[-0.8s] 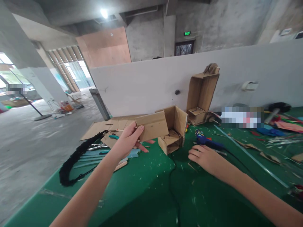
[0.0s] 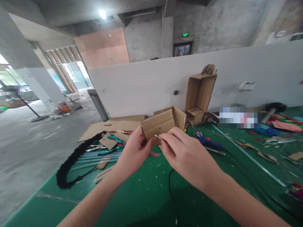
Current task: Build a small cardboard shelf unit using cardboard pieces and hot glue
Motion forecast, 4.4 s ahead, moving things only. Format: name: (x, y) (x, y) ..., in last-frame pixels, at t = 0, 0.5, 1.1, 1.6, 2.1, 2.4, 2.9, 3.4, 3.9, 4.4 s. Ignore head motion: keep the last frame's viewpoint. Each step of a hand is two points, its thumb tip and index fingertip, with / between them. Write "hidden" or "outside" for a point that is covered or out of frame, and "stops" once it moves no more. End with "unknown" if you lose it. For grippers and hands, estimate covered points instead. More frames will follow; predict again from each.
flat cardboard panel with holes: (158, 125) (163, 127) (163, 125) (150, 121) (153, 130) (153, 130) (156, 135) (155, 137) (161, 140) (160, 143)
short thin wooden stick: (158, 137) (157, 140) (158, 139) (159, 137) (167, 128) (167, 130) (169, 131) (167, 132) (170, 135) hidden
left hand: (159, 139)/(156, 129) (153, 144)/(155, 138) (154, 148)/(157, 136) (148, 135)/(147, 134) (156, 142)/(157, 126) (155, 144)/(152, 121) (158, 148)/(162, 128) (159, 141)/(163, 128) (159, 148)/(163, 129) (158, 151)/(165, 130)
right hand: (165, 143)/(159, 140) (164, 145)/(160, 149) (163, 146)/(157, 148) (166, 142)/(160, 143) (175, 134)/(169, 134) (174, 135)/(169, 135) (174, 136)/(171, 140) (169, 134)/(166, 139) (169, 131)/(172, 138) (172, 140)/(169, 146)

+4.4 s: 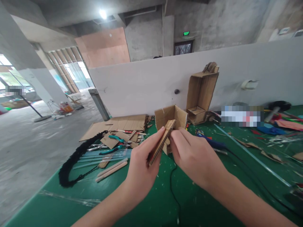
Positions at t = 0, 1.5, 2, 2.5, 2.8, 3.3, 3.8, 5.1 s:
flat cardboard panel with holes: (161, 141) (163, 184) (159, 184) stops
thin wooden skewer: hidden (163, 111) hidden hidden hidden (161, 118) (160, 122) (160, 122)
left hand: (159, 150)/(166, 129) (147, 201)/(168, 181) (160, 111)/(161, 114) (160, 114)/(162, 118) (160, 114)/(162, 118) (161, 114)/(161, 119) (155, 116)/(154, 114) (156, 127)/(157, 127)
right hand: (173, 138)/(170, 145) (164, 116)/(164, 116) (162, 117)/(160, 121) (162, 116)/(161, 122) (163, 116)/(162, 123) (162, 118)/(162, 124) (162, 119)/(161, 123) (162, 121)/(161, 123)

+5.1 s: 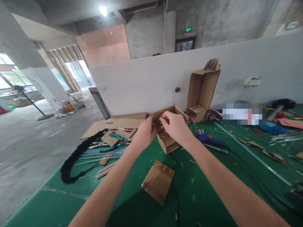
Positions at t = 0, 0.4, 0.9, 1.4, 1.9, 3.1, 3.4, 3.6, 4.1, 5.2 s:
flat cardboard panel with holes: (159, 182) (159, 182) (159, 182) (159, 182) (159, 182) (159, 182) (159, 182) (159, 182) (159, 182) (160, 106)
small cardboard shelf unit: (170, 131) (170, 131) (173, 126) (177, 124) (176, 124) (171, 131) stops
thin wooden skewer: (160, 120) (160, 120) (164, 118) (169, 112) (172, 111) hidden hidden hidden hidden hidden
left hand: (155, 125)/(157, 125) (158, 148)/(155, 142) (170, 145)/(161, 133) (170, 138)/(163, 132) (173, 137)/(164, 134) (164, 122)/(165, 123) (163, 121)/(164, 126) (163, 122)/(165, 126) (169, 170)/(158, 157) (158, 115)/(159, 105)
right hand: (161, 119)/(160, 122) (163, 131)/(161, 132) (166, 130)/(164, 128) (167, 124)/(169, 128) (169, 124)/(171, 129) (166, 133)/(165, 136) (166, 126)/(164, 128) (164, 119)/(162, 120) (165, 117)/(164, 121) (163, 122)/(161, 121)

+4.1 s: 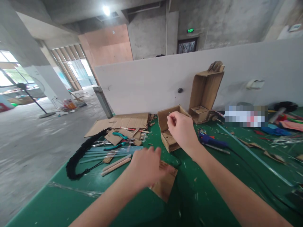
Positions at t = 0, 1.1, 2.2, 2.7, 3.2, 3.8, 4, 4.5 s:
flat cardboard panel with holes: (165, 182) (166, 106) (180, 110) (175, 106) (181, 114) (177, 116) (177, 113) (174, 106)
left hand: (173, 168)/(161, 155) (163, 115)/(164, 105) (173, 120)/(170, 109) (160, 102)/(168, 105) (173, 120)/(172, 111) (170, 128)/(169, 113) (170, 130)/(168, 113) (158, 102)/(163, 108)
right hand: (170, 117)/(168, 121) (168, 121)/(165, 121) (168, 120)/(165, 118) (167, 120)/(166, 122) (168, 121)/(164, 121) (167, 122)/(164, 123) (166, 123)/(164, 125) (167, 121)/(167, 124)

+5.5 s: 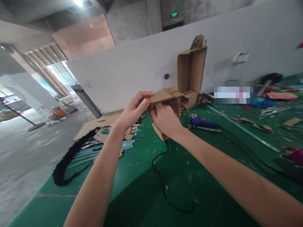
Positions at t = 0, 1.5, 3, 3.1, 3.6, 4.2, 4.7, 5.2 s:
left hand: (150, 99)/(155, 96) (151, 98)/(155, 96) (157, 109)/(156, 99) (158, 109)/(156, 100) (157, 109)/(155, 101) (153, 107)/(153, 101) (156, 112)/(153, 101) (158, 110)/(154, 102)
right hand: (153, 108)/(150, 105) (154, 104)/(150, 102) (152, 108)/(151, 108) (152, 108)/(152, 109) (153, 106)/(153, 109) (152, 105)/(155, 108) (150, 107)/(150, 107) (151, 108)/(151, 111)

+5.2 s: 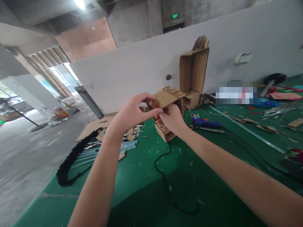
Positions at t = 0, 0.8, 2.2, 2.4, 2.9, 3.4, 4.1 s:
flat cardboard panel with holes: (167, 98) (166, 98) (167, 96) (165, 97) (165, 99) (165, 99) (164, 92)
left hand: (161, 111)/(158, 103) (161, 111)/(157, 102) (158, 107)/(157, 100) (157, 110)/(157, 99) (144, 104)/(152, 100) (149, 102)/(152, 99) (148, 99)/(152, 95)
right hand: (155, 109)/(154, 112) (154, 107)/(156, 110) (177, 101)/(176, 91) (178, 101)/(166, 92) (181, 99)/(166, 92) (181, 100)/(168, 91) (177, 93)/(167, 90)

